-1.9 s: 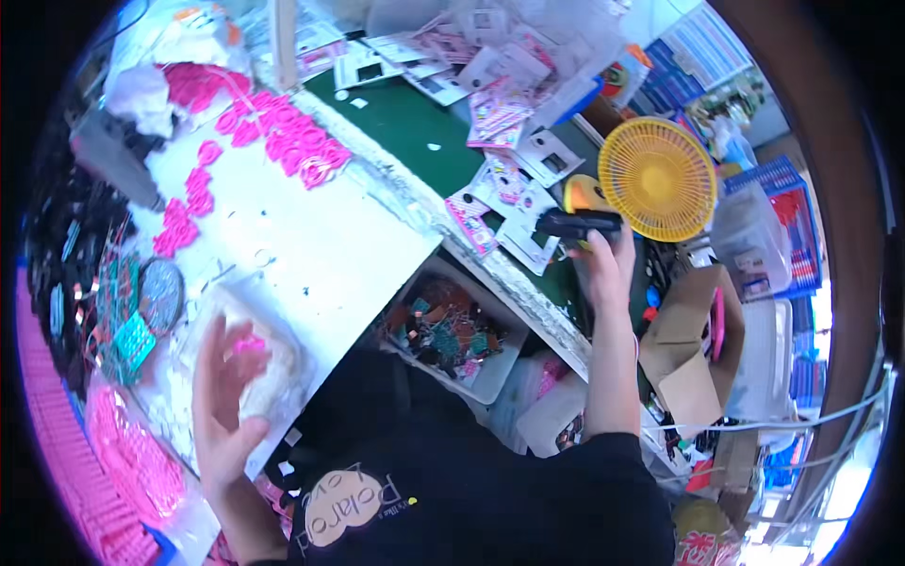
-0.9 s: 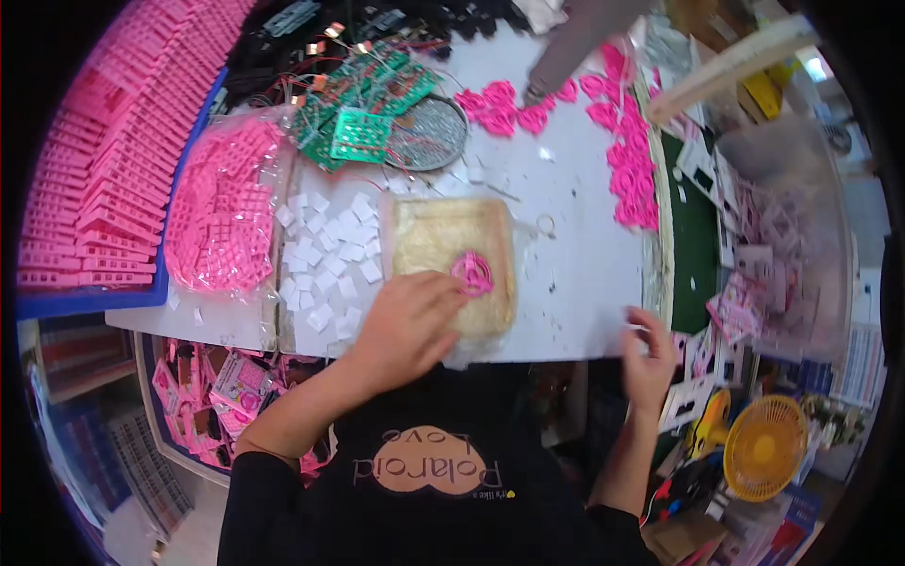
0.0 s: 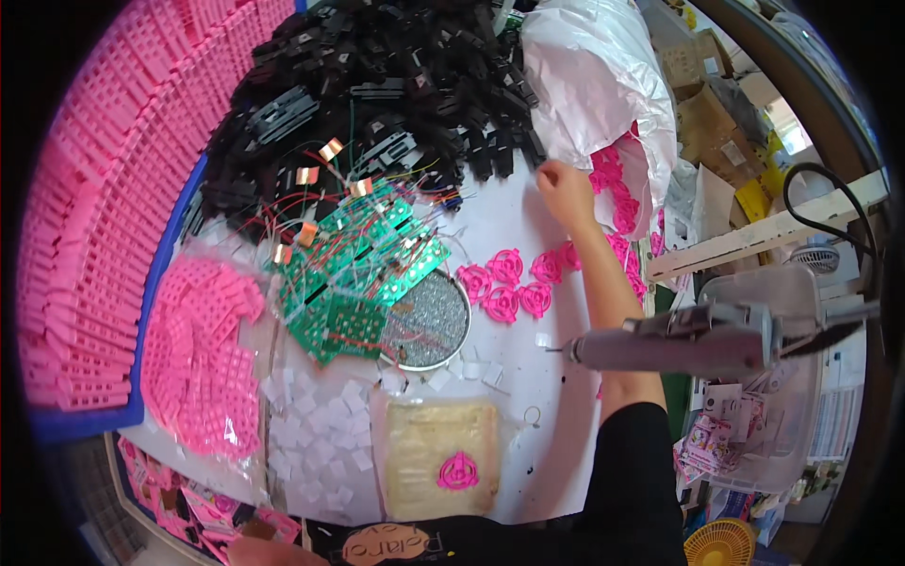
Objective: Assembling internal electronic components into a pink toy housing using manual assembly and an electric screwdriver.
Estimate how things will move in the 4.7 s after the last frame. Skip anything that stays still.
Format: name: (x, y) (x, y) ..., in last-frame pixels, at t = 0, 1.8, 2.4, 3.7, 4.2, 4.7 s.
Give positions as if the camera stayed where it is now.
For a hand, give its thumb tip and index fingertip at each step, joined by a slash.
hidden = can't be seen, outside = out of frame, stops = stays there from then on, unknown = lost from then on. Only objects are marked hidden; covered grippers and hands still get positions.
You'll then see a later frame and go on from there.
white woven sack: (597, 85) (614, 77) (608, 87) (597, 80) stops
heap of pink plastic rings: (587, 252) (587, 252) (587, 252) (572, 245) (593, 299) (593, 299)
heap of black plastic parts: (382, 92) (382, 92) (382, 92) (382, 92) (424, 65) (437, 91)
left hand: outside (329, 562)/(348, 550) (320, 549)/(350, 529) outside/(365, 542) (289, 68)/(277, 78) (415, 41)/(385, 45)
right hand: (543, 173)/(544, 169) (656, 117)/(661, 120) (664, 112)/(680, 108) (594, 168)/(601, 153) (534, 129)/(544, 122) (497, 82)/(519, 71)

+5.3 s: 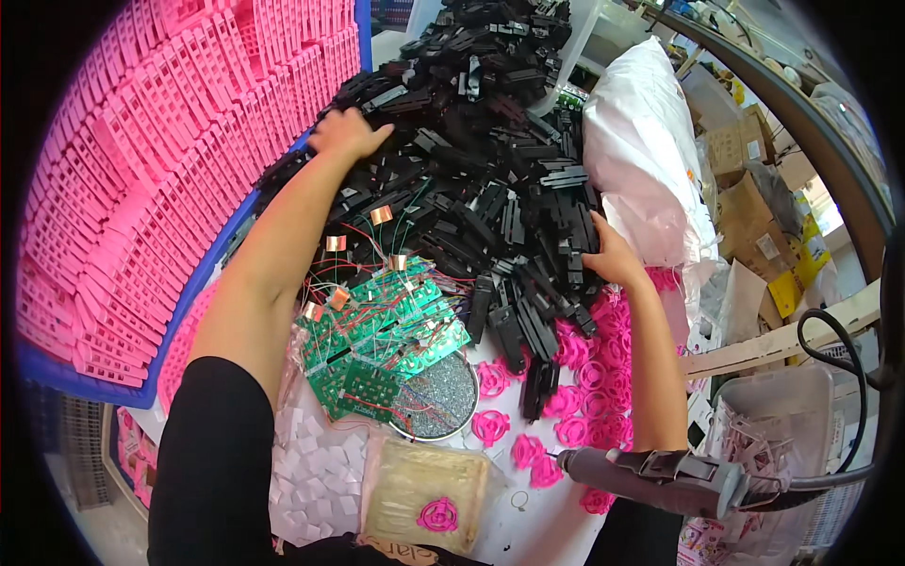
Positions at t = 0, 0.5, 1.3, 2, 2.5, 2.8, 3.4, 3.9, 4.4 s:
heap of black plastic parts: (474, 177) (475, 197) (370, 311) stops
bunch of wired green circuit boards: (382, 337) (382, 337) (382, 337) (382, 337) (371, 339) (367, 332) (362, 316) (344, 325) (342, 306)
left hand: (401, 130)/(363, 120) (509, 182)/(480, 152) unknown
right hand: (582, 259)/(590, 213) (588, 262)/(591, 212) (612, 420)/(618, 391) (467, 517)/(455, 499) (441, 353)/(417, 318) (441, 348)/(413, 317) (429, 347)/(405, 322) (393, 349)/(375, 323) (428, 304)/(435, 275)

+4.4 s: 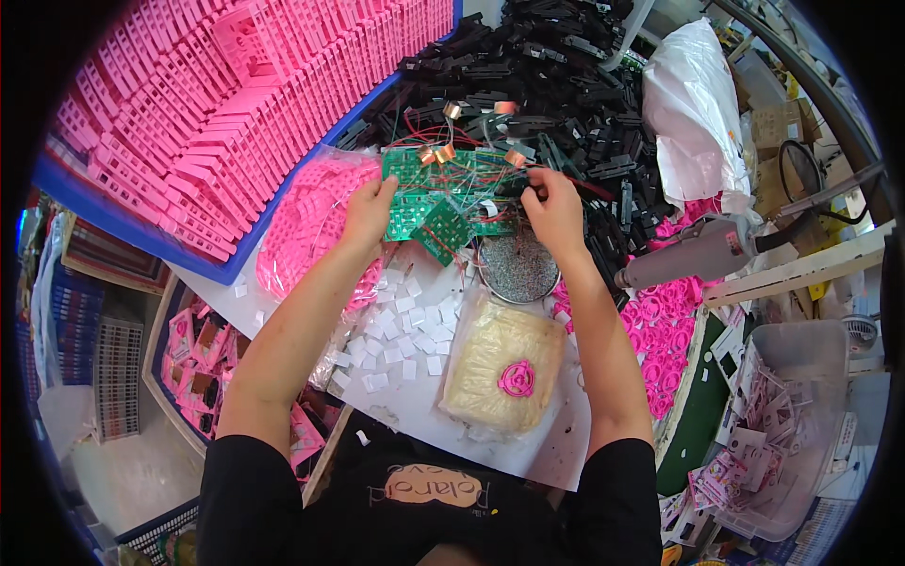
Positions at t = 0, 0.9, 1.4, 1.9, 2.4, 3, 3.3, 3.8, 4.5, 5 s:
bunch of wired green circuit boards: (450, 191) (459, 177) (474, 173) (473, 171) (477, 183) (484, 185) stops
black plastic mechanism part: hidden (532, 260) (532, 260) (532, 260) (532, 260) (549, 231) (553, 237) (565, 330) (588, 351) (588, 362)
left hand: (397, 178)/(404, 189) (415, 160)/(408, 174) (442, 154)/(428, 161) (440, 142)/(426, 152) (442, 167)/(425, 151) (429, 391)/(436, 376) (444, 379)/(453, 365) (442, 374)/(452, 362) (333, 557)/(359, 551) (261, 434)/(276, 434)
right hand: (525, 193)/(532, 173) (507, 183)/(519, 161) (497, 148)/(512, 105) (483, 173)/(494, 127) (540, 179)/(544, 132) (550, 243)/(554, 216) (571, 241)/(546, 223) (565, 347)/(575, 314) (588, 375)/(602, 349) (488, 355)/(486, 335)

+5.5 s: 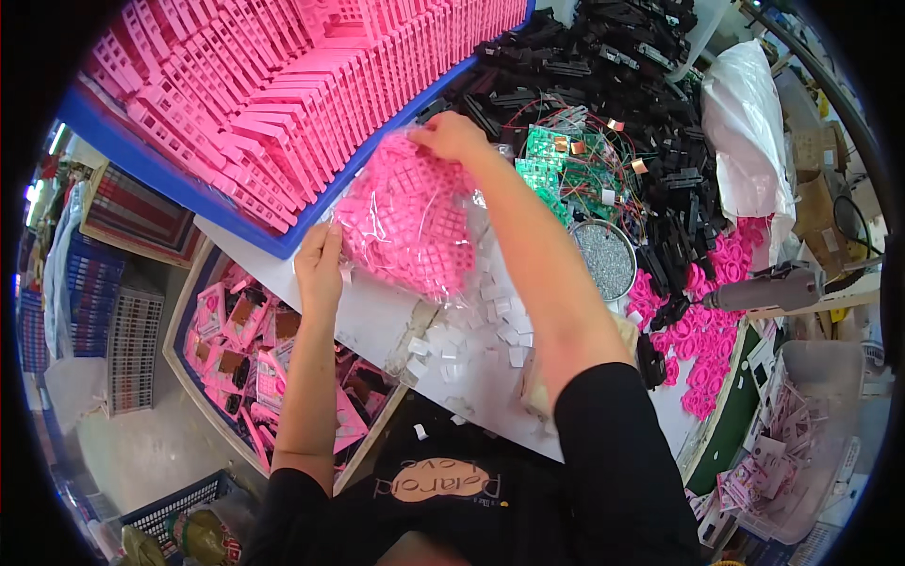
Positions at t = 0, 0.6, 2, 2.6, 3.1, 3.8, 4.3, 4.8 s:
clear bag of pink keypads: (406, 215) (469, 219) (447, 226) (439, 221) stops
pink toy housing panel: hidden hidden hidden hidden hidden (511, 397) (551, 366) (559, 409)
Hello Kitty printed faceplate: hidden hidden hidden hidden hidden (760, 357) (724, 384) (557, 377)
left hand: (335, 231)/(338, 226) (384, 209)/(396, 189) (496, 341)/(523, 311) (532, 346)/(547, 302) (326, 7)/(316, 9) (466, 352)/(488, 326) (516, 346)/(521, 334) (527, 385)/(520, 372)
right hand: (411, 129)/(429, 127) (523, 126)/(517, 116) (608, 393)/(620, 372) (587, 385)/(603, 360) (589, 392)/(611, 360) (753, 382)/(755, 379) (734, 426)/(730, 405) (629, 347)/(661, 299)

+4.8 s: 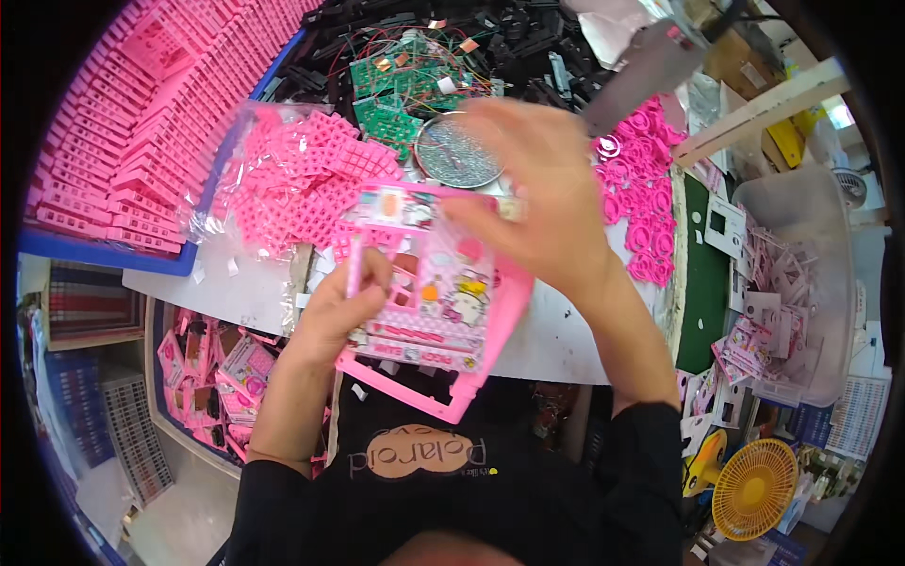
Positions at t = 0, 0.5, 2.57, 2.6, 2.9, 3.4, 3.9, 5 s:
pink toy housing panel: (438, 311) (429, 279) (447, 272) (447, 272) (459, 274) (471, 272) (473, 257) (459, 261)
Hello Kitty printed faceplate: (421, 276) (402, 266) (444, 282) (444, 282) (453, 285) hidden hidden hidden
left hand: (382, 293)/(382, 284) (392, 278)/(326, 199) (372, 277)/(374, 300) (372, 279)/(373, 301) (396, 247)/(401, 251) (406, 297)/(437, 278) (408, 294)/(438, 267) (435, 328)/(454, 297)
right hand: (478, 209)/(486, 137) (459, 305)/(452, 265) (475, 343)/(473, 289) (474, 345)/(472, 290) (489, 343)/(486, 288) (525, 287)/(520, 244) (513, 283)/(509, 229) (587, 261)/(595, 234)

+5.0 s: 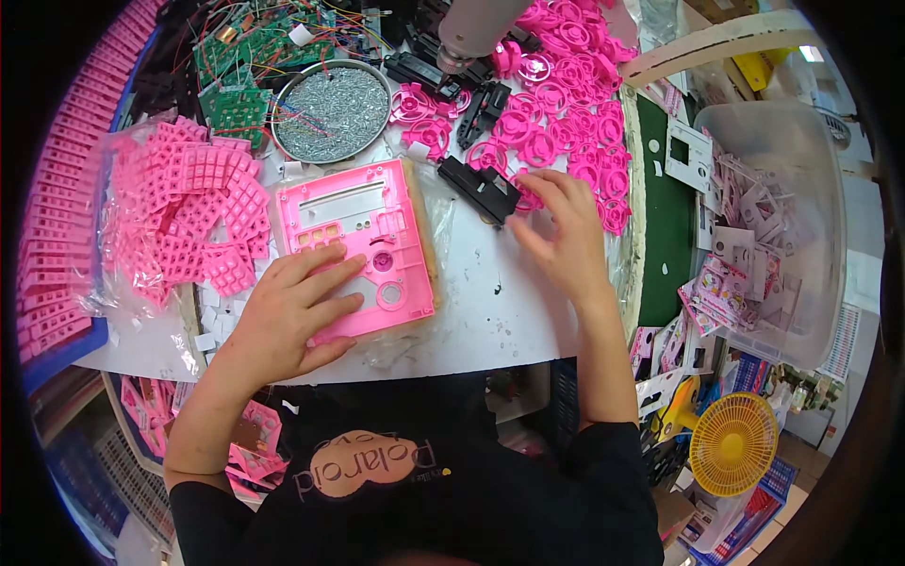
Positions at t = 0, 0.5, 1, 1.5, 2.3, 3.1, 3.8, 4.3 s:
pink toy housing panel: (353, 252) (348, 252) (383, 289) (386, 290) (370, 273) (352, 247) (369, 277) (370, 273)
assembled pink and white toy panel: hidden hidden (646, 532) (649, 525) (644, 538) (665, 560) outside (562, 545)
left hand: (343, 339)/(355, 301) (326, 326)/(348, 293) (413, 380)/(442, 346) (418, 393)/(441, 359) (400, 380)/(418, 348) (366, 336)/(390, 317) (374, 376)/(402, 359) (387, 412)/(422, 405)
right hand: (521, 219)/(528, 184) (563, 375)/(578, 357) (617, 548)/(617, 549) (641, 532)/(647, 539) (656, 545)/(657, 550) outside outside outside/(582, 556)

